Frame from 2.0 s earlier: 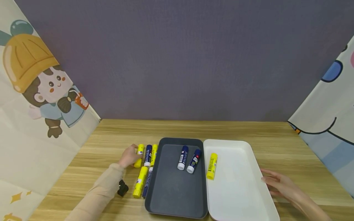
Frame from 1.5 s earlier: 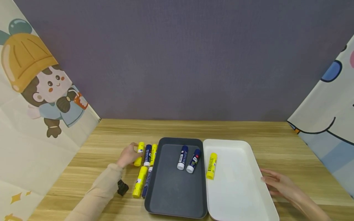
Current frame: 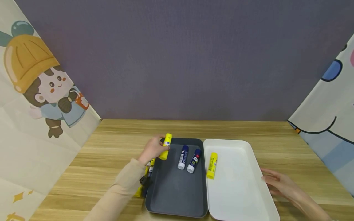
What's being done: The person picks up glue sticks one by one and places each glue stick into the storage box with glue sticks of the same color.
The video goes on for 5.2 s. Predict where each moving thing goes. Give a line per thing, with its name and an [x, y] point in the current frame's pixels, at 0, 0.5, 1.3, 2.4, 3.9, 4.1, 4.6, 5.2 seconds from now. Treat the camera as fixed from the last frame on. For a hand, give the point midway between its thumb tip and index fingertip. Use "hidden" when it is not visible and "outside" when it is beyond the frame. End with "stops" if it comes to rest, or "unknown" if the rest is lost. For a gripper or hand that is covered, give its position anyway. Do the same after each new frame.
yellow glue stick: [166, 147] [179, 147] [204, 147] [222, 169] [224, 182] [226, 183] [260, 212] [260, 212]
left hand: [168, 143] [181, 143] [208, 144] [227, 169] [229, 174] [230, 173] [223, 169] [202, 161]

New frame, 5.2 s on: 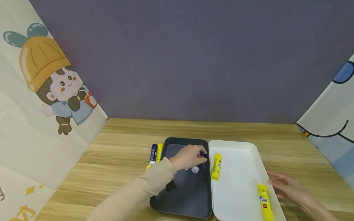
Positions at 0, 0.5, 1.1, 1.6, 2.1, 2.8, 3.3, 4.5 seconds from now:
left hand: [209, 159] [195, 156] [175, 155] [162, 152] [155, 153] [153, 154] [151, 154] [153, 149]

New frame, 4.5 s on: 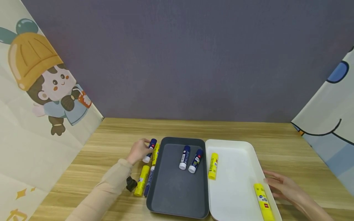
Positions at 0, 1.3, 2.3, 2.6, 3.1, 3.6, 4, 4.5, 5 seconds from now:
dark blue glue stick: [150, 150] [168, 149] [177, 149] [173, 155] [173, 156] [179, 155] stops
left hand: [152, 147] [171, 146] [179, 148] [177, 152] [176, 153] [179, 148] [179, 145] [172, 149] [164, 152]

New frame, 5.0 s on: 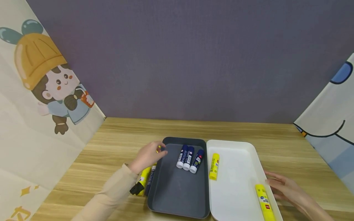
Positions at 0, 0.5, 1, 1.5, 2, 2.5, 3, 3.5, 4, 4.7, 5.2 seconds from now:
yellow glue stick: [144, 180] [144, 180] [144, 180] [144, 180] [144, 181] [142, 181] [142, 181] [141, 177] [144, 172] [157, 167] [167, 164]
left hand: [167, 151] [157, 156] [152, 163] [149, 169] [146, 173] [145, 175] [145, 174] [145, 169] [148, 165] [160, 160] [171, 158]

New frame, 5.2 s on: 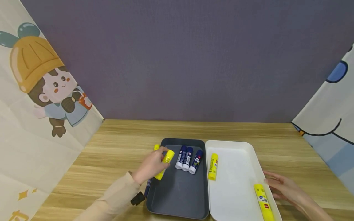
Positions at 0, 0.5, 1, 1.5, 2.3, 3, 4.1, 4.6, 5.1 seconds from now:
yellow glue stick: [164, 165] [173, 163] [183, 162] [195, 162] [208, 171] [221, 168] [230, 173] [229, 174] [244, 189]
left hand: [170, 158] [179, 156] [189, 155] [201, 157] [217, 165] [230, 162] [237, 172] [236, 173] [240, 168]
right hand: [268, 177] [268, 177] [268, 178] [268, 177] [268, 186] [267, 182] [267, 179] stops

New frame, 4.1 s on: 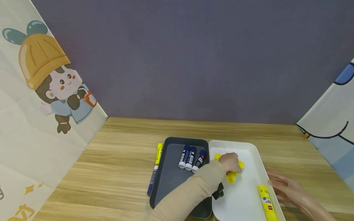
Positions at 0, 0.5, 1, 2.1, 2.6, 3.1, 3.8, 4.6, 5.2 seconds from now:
yellow glue stick: [235, 173] [234, 173] [250, 188] stops
left hand: [241, 171] [240, 172] [245, 167] [245, 166] [231, 165] [212, 159] [189, 151] [165, 148] [158, 153]

